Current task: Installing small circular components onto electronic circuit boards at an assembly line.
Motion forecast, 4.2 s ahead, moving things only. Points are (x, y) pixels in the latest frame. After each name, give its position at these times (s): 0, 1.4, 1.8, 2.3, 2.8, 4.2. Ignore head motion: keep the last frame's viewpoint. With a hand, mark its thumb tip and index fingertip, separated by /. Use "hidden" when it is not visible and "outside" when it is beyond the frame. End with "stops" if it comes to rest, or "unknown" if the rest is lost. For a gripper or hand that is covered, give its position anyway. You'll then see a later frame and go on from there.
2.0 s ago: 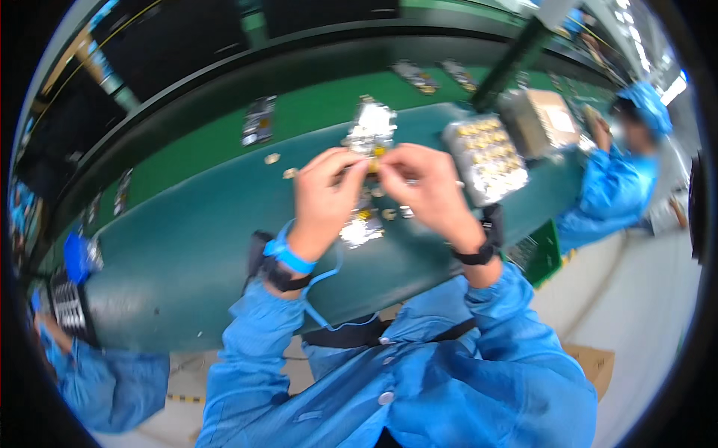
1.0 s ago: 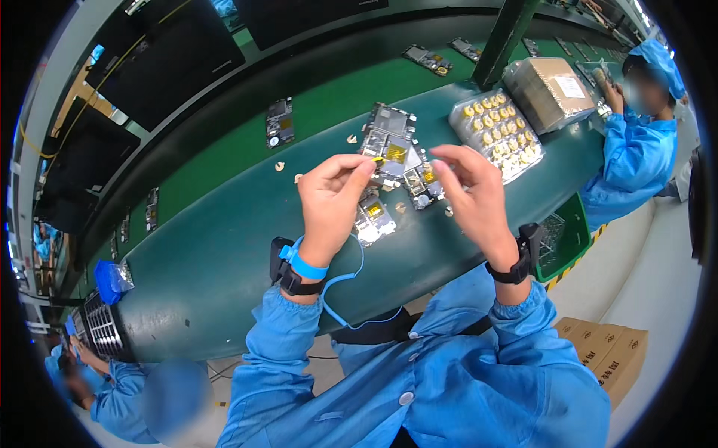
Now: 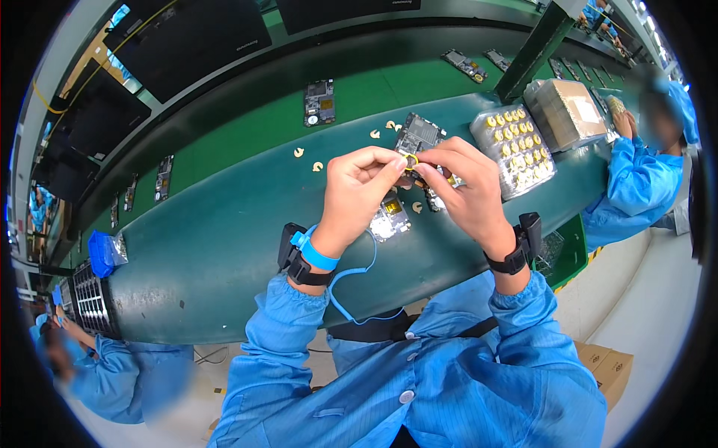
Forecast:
black circuit board with metal shield: (417, 141) (423, 125) (414, 123) (398, 123) (382, 125) (394, 74)
yellow-rimmed coin cell: (409, 161) (398, 158) (392, 156) (383, 156) (377, 156) hidden
left hand: (402, 162)/(408, 161) (392, 159)/(398, 134) (390, 158)/(393, 130) (384, 155)/(387, 128) (379, 152)/(380, 125) (351, 146)/(345, 128)
right hand: (423, 170)/(424, 158) (410, 165)/(417, 165) (406, 161)/(413, 159) (402, 165)/(403, 158) (403, 164)/(397, 152) (390, 91)/(403, 71)

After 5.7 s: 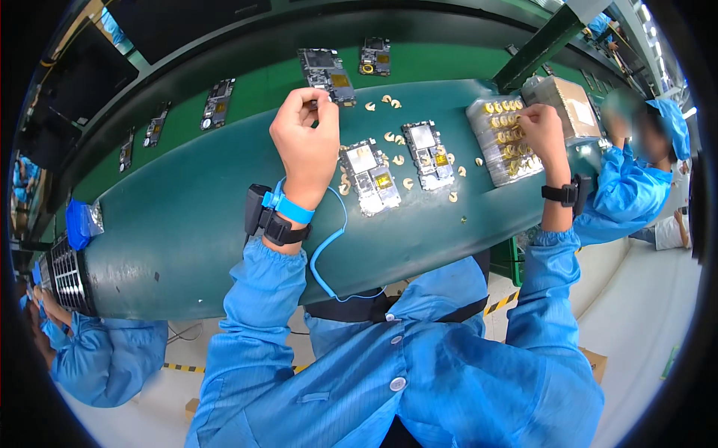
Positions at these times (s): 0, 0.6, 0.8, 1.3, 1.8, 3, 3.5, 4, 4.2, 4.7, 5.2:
black circuit board with metal shield: (326, 76) (404, 92) (397, 93) (393, 95) (386, 98) (391, 100) (389, 99) (384, 98) (382, 98) (374, 90) (364, 94)
yellow-rimmed coin cell: (518, 115) (392, 114) (388, 118) (392, 120) (382, 114) (395, 120) (374, 128) (370, 128) (367, 126) (359, 122) (353, 123)
left hand: (326, 98)/(327, 96) (388, 122)/(392, 117) (383, 119)/(388, 116) (385, 117)/(391, 114) (376, 114)/(384, 112) (378, 127)/(385, 113) (364, 119)/(376, 100) unknown
right hand: (522, 115)/(525, 115) (405, 121)/(398, 107) (406, 122)/(405, 112) (402, 130)/(402, 126) (421, 130)/(422, 130) (403, 124)/(403, 125) (386, 128)/(391, 131) (381, 126)/(387, 129) (379, 129)/(386, 130) (373, 127)/(382, 126) (365, 127)/(373, 121)

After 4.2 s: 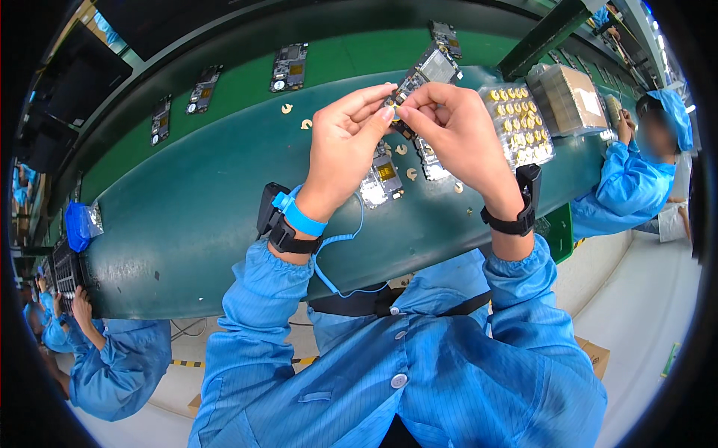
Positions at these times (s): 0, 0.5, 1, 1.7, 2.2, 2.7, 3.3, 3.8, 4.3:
black circuit board with metal shield: (426, 81) (420, 73) (410, 76) (407, 84) (400, 87) (397, 86) (393, 86) (388, 89) (341, 59)
yellow-rimmed coin cell: (395, 111) (384, 108) (376, 111) (374, 115) (370, 118) (370, 118) (366, 122) (364, 121) (317, 97)
left hand: (389, 107)/(394, 87) (384, 110)/(389, 83) (381, 113)/(383, 83) (379, 112)/(378, 83) (374, 113)/(373, 83) (372, 108)/(374, 81) (370, 110)/(370, 83) (370, 111)/(370, 85) (334, 96)/(330, 72)
right hand: (408, 114)/(412, 116) (402, 112)/(408, 112) (395, 111)/(402, 106) (396, 118)/(396, 112) (401, 127)/(389, 110) (400, 127)/(390, 112) (399, 127)/(390, 115) (397, 127)/(388, 115) (378, 74)/(387, 57)

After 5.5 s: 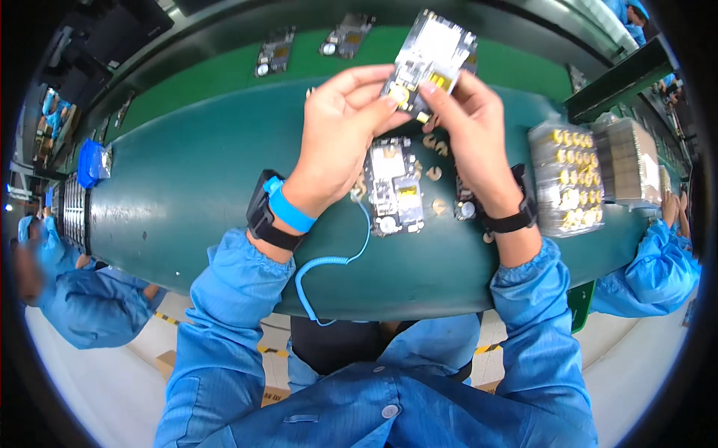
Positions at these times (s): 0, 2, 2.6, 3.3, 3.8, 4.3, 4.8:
black circuit board with metal shield: (430, 65) (551, 59) stops
black circuit board with metal shield: (348, 36) (356, 31) (378, 51) (432, 105) (404, 80) (411, 77) (390, 66)
yellow-rimmed coin cell: (398, 96) (547, 67) stops
yellow-rimmed coin cell: hidden hidden (584, 157) (449, 101) (402, 105) (419, 112) (401, 105)
left hand: (394, 99)/(394, 72) (333, 87)/(336, 79) (368, 93)/(369, 65) (393, 103)/(413, 121) (394, 100)/(404, 104) (410, 112)/(415, 107) (381, 113)/(390, 104)
right hand: (425, 89)/(420, 78) (360, 34)/(377, 4) (591, 173)/(592, 164) (470, 114)/(469, 96) (422, 118)/(420, 101) (438, 127)/(434, 116) (413, 127)/(422, 119)

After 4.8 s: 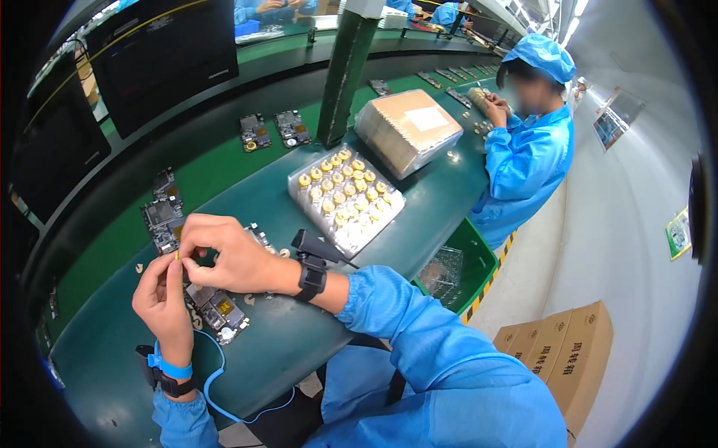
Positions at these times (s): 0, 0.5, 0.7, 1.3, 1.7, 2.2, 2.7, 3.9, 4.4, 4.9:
black circuit board with metal shield: (165, 225) (153, 235) (154, 240) (178, 245) (184, 242) (178, 237) (186, 201) (194, 208) stops
yellow-rimmed coin cell: (177, 254) (145, 254) (156, 255) (192, 236) (193, 242) (190, 251) (192, 242) stops
left hand: (173, 265)/(176, 254) (135, 258)/(145, 251) (144, 259)/(153, 251) (172, 255)/(188, 250) (172, 253)/(193, 255) (178, 254)/(189, 251) (176, 246)/(172, 217) (189, 252)/(186, 222) stops
right hand: (188, 267)/(190, 258) (192, 236)/(203, 240) (187, 242)/(214, 247) (195, 241)/(194, 237) (197, 245)/(194, 242) (200, 250)/(195, 244) (195, 241)/(199, 240) stops

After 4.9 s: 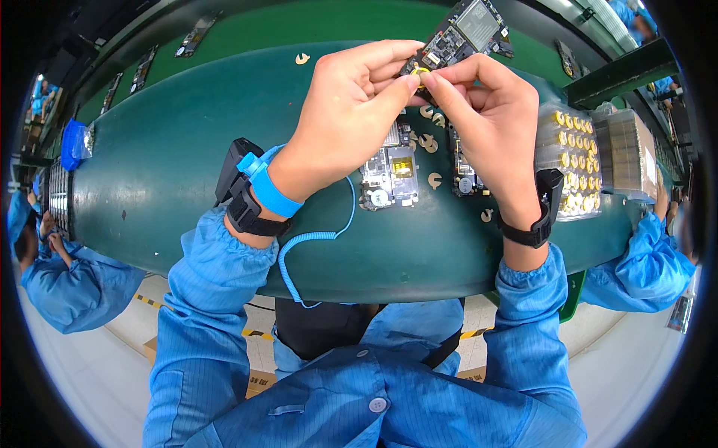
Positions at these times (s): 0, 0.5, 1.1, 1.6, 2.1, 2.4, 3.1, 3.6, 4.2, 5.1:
black circuit board with metal shield: (454, 45) (446, 38) (443, 39) (446, 36) (432, 17) (437, 32) (440, 2) stops
yellow-rimmed coin cell: (421, 75) (414, 70) (407, 66) (408, 64) (397, 47) (407, 57) (428, 13) stops
yellow-rimmed coin cell: hidden hidden hidden hidden hidden hidden hidden (577, 179) (577, 137) (385, 72)
left hand: (418, 80)/(429, 45) (411, 70)/(422, 38) (405, 64)/(415, 36) (412, 70)/(417, 35) (392, 47)/(400, 22) (368, 51)/(365, 26) (354, 42)/(365, 30) (378, 62)/(379, 58) (381, 83)/(381, 84) (379, 82)/(375, 73)
right hand: (431, 79)/(435, 82) (433, 82)/(436, 74) (431, 89)/(422, 67) (431, 93)/(422, 68) (436, 68)/(455, 68) (439, 63)/(437, 81) (583, 149)/(589, 145) (585, 188)/(588, 177) (583, 135)/(580, 134) (404, 79)/(397, 65)

